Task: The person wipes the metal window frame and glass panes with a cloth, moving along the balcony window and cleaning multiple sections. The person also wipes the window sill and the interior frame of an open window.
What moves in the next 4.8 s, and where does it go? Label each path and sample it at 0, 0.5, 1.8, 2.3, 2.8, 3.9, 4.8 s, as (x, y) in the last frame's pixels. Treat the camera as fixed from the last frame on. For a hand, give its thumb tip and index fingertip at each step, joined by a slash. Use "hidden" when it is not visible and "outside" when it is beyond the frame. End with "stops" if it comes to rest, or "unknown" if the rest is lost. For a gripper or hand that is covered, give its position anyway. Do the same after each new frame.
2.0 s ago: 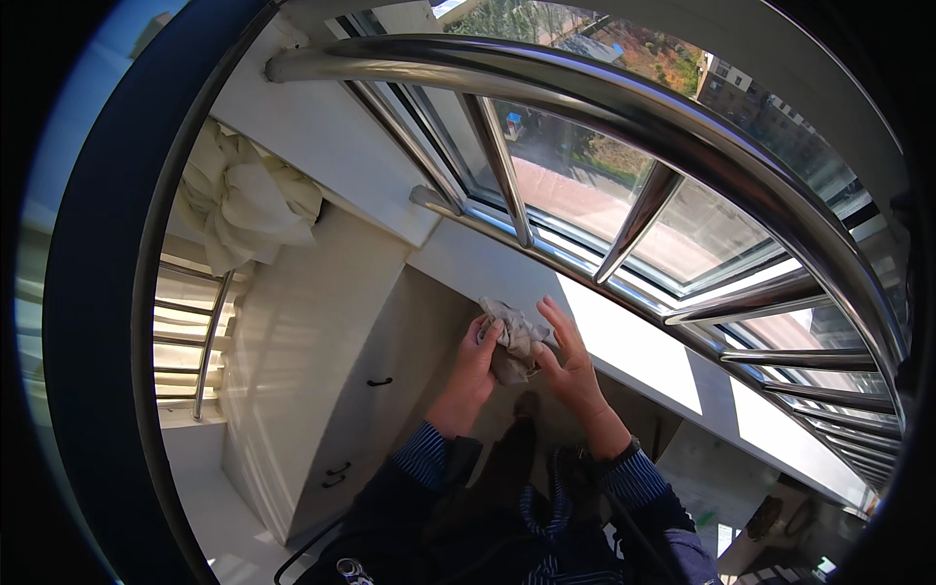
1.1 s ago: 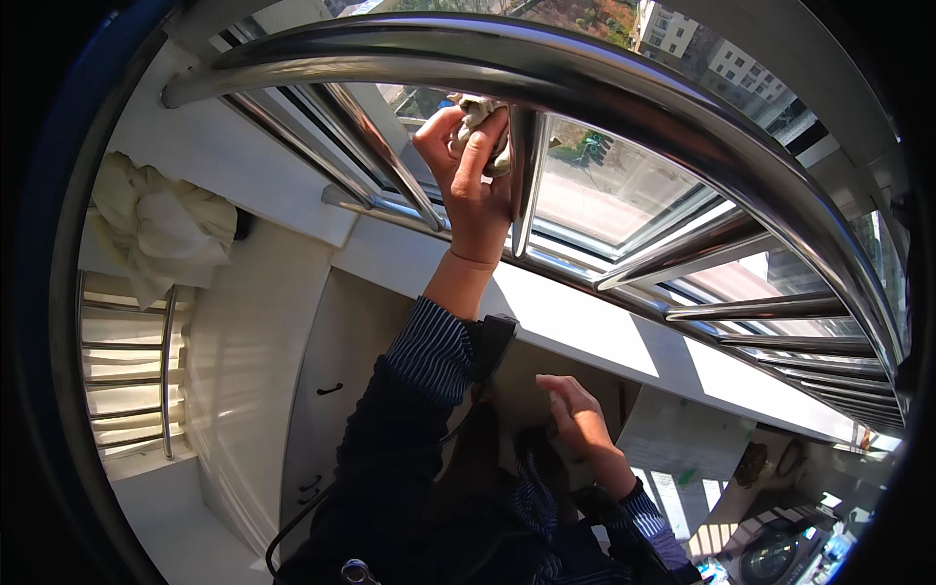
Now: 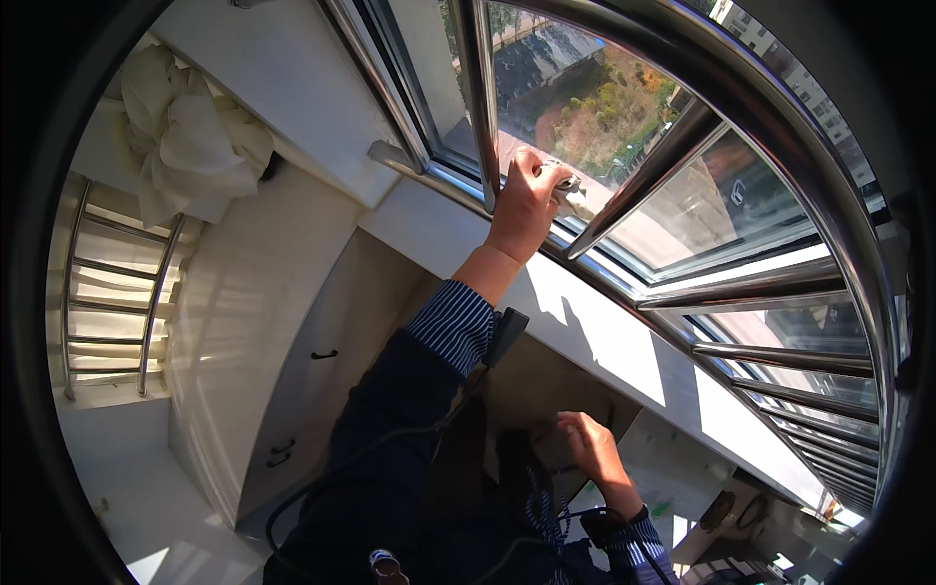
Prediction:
beige cleaning cloth: (559, 184) (603, 163) (520, 285) (531, 281) (537, 297) (715, 153) (822, 301)
left hand: (552, 192)/(569, 174) (587, 179)/(613, 161) (512, 276)/(512, 263) (520, 273)/(518, 261) (528, 276)/(511, 235) (541, 284)/(540, 273) (541, 282)/(539, 273)
right hand: (571, 428)/(564, 416) (607, 387)/(599, 377) (621, 357)/(617, 353) (606, 342)/(607, 329) (546, 292)/(542, 273) (708, 156)/(707, 135) (824, 312)/(845, 322)

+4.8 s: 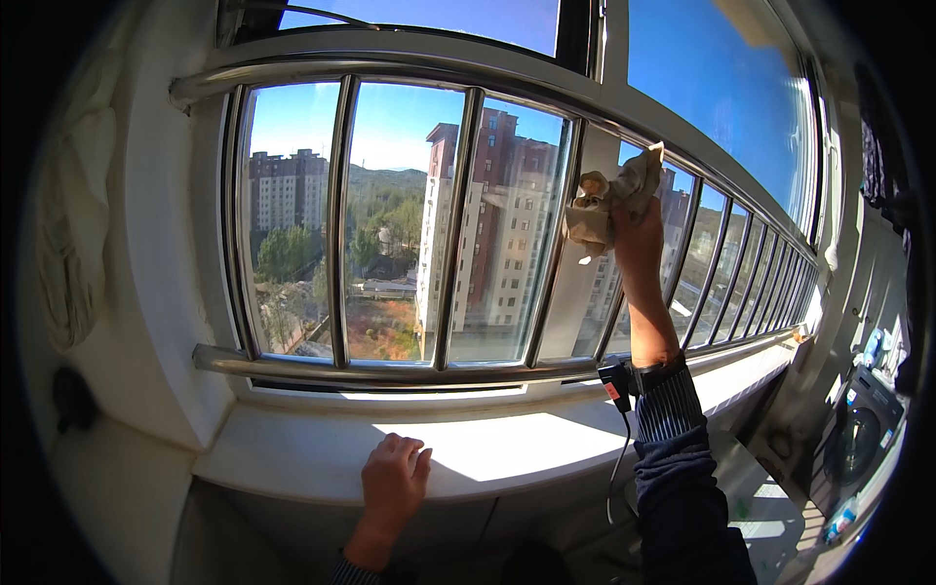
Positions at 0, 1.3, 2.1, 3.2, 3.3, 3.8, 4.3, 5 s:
beige cleaning cloth: (607, 202) (536, 182) (503, 328) (541, 328) (530, 351) (478, 396) (451, 327) (475, 329)
left hand: (429, 453)/(419, 449) (424, 454)/(417, 453) (491, 421)/(505, 378) (518, 328)/(524, 309) (523, 339)/(530, 330) (505, 344)/(492, 337) (475, 350)/(474, 332) (492, 373)/(494, 348)
right hand: (612, 198)/(627, 191) (543, 191)/(554, 156) (519, 321)/(500, 295) (558, 338)/(551, 303) (572, 376)/(574, 352) (513, 386)/(509, 377) (441, 363)/(434, 342) (516, 415)/(512, 392)

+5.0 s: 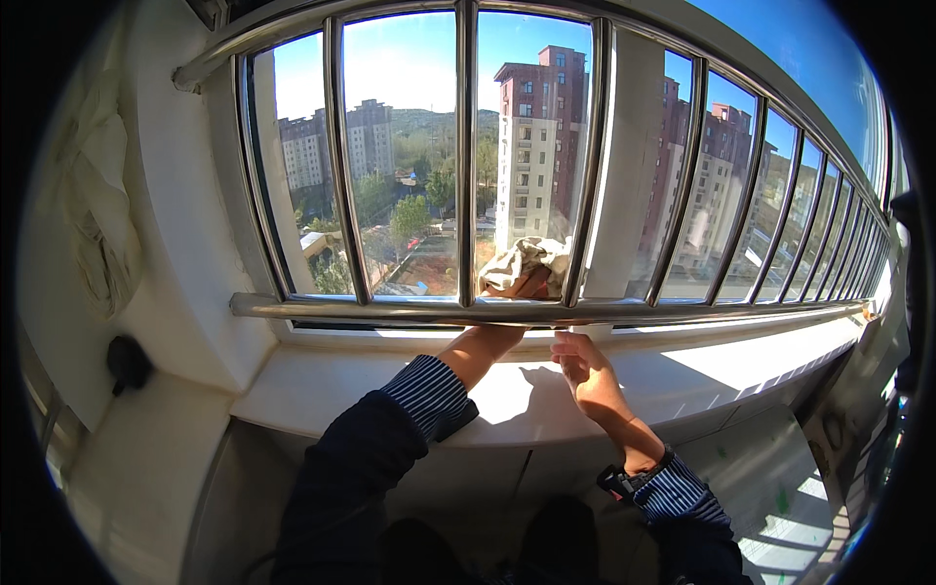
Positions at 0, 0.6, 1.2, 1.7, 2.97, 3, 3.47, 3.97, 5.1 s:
beige cleaning cloth: (524, 265) (307, 274) (534, 279) (319, 340) (288, 355) (291, 357) (486, 361) (294, 353) (515, 354)
left hand: (540, 313)/(544, 286) (340, 315)/(333, 307) (529, 343)/(529, 334) (302, 349)/(305, 329) (272, 367)/(275, 371) (273, 368)/(275, 372) (285, 371)/(285, 375) (279, 371)/(279, 374) (287, 373)/(283, 385)
right hand: (560, 361)/(557, 335) (563, 396)/(551, 377) (555, 389)/(549, 376) (568, 398)/(554, 378) (322, 357)/(304, 348) (320, 356)/(304, 349) (509, 366)/(481, 342) (337, 354)/(324, 343) (536, 346)/(523, 333)

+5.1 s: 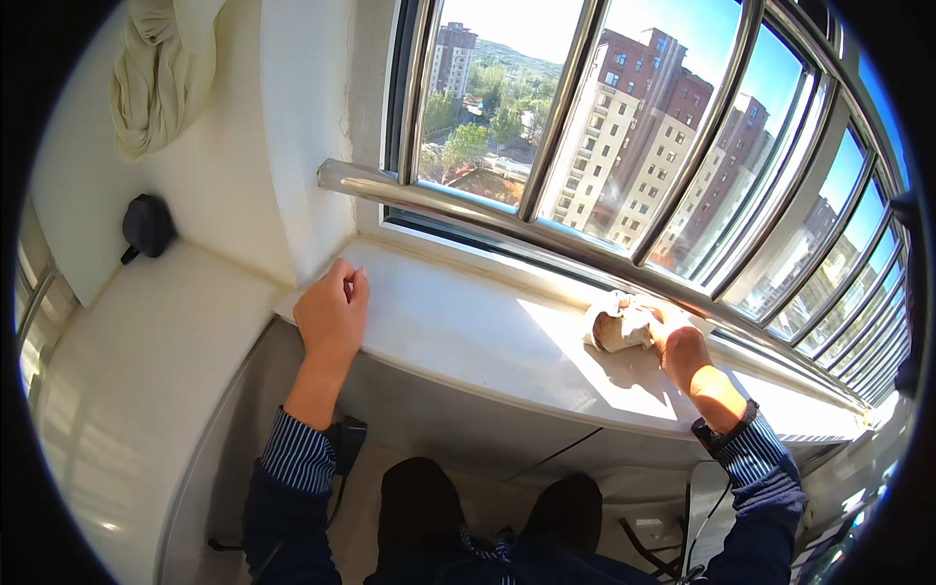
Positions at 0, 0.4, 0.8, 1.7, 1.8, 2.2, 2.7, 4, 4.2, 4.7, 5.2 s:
beige cleaning cloth: (619, 323) (603, 322) (473, 286) outside outside outside outside outside outside outside outside
left hand: (361, 273)/(350, 287) (367, 274)/(356, 286) (363, 273)/(352, 286) (368, 274)/(359, 284) (370, 275)/(361, 285) (372, 276)/(363, 288) (377, 277)/(368, 287) outside outside outside outside
right hand: (643, 323)/(632, 305) (617, 321)/(607, 298) (503, 287)/(485, 265) (642, 1)/outside outside (500, 24)/outside (599, 11)/outside outside outside outside outside

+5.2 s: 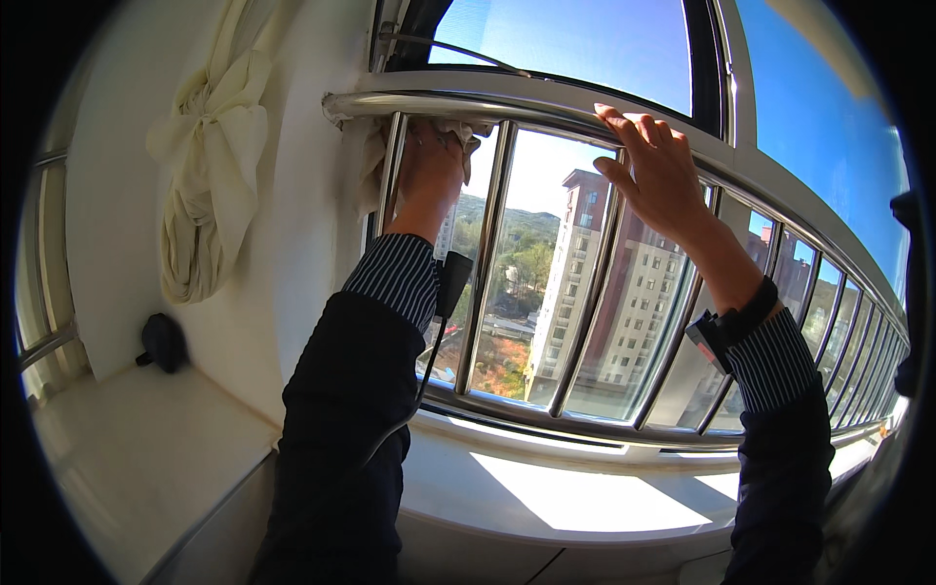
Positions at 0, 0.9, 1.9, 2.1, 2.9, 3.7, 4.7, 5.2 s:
beige cleaning cloth: (417, 146) (417, 159) (464, 308) (460, 308) (421, 213) (546, 221) (429, 151) (459, 169)
left hand: (460, 144)/(439, 117) (465, 167)/(447, 125) (487, 347)/(513, 316) (488, 320)/(504, 290) (438, 235)/(430, 183) (554, 276)/(599, 262) (453, 162)/(440, 127) (494, 200)/(507, 148)
right hand: (594, 165)/(606, 113) (581, 165)/(604, 112) (581, 166)/(604, 112) (585, 161)/(603, 108) (574, 162)/(602, 112) (578, 171)/(604, 110) (585, 163)/(604, 113) (640, 233)/(635, 220)

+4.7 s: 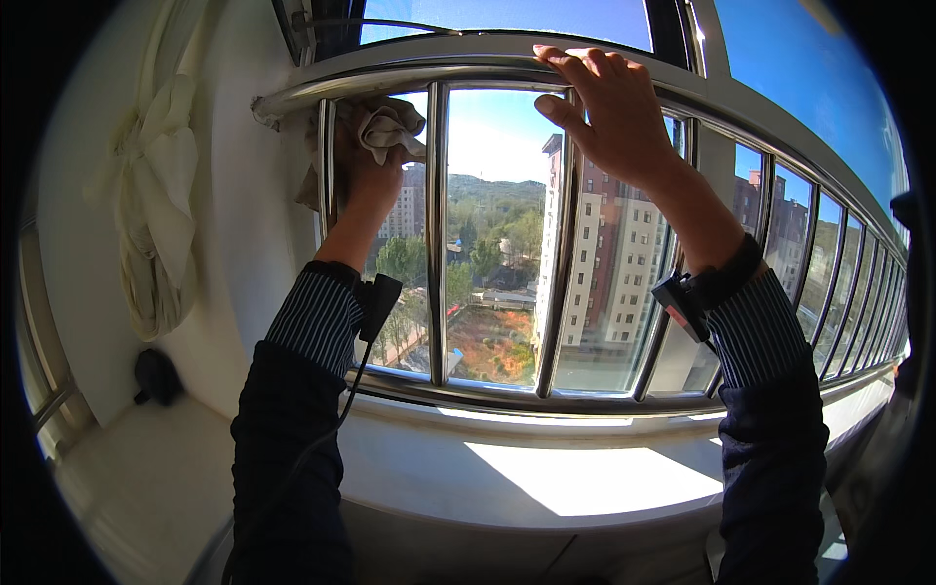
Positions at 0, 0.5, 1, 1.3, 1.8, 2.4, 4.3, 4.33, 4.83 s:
beige cleaning cloth: (376, 135) (406, 147) (420, 149) (436, 146) (586, 143) (542, 277) (598, 372) (606, 373) (500, 376)
left hand: (403, 141)/(383, 107) (449, 173)/(452, 115) (479, 171)/(481, 130) (462, 184)/(458, 120) (413, 204)/(416, 183) (443, 437)/(450, 422) (499, 397)/(494, 393) (485, 407)/(481, 404) (466, 459)/(479, 430)
right hand: (533, 113)/(547, 57) (610, 182)/(604, 169) (499, 205)/(460, 162) (500, 157)/(483, 137) (629, 158)/(634, 133) (581, 257)/(588, 237) (599, 317)/(573, 342) (619, 295)/(579, 328) (527, 370)/(516, 368)

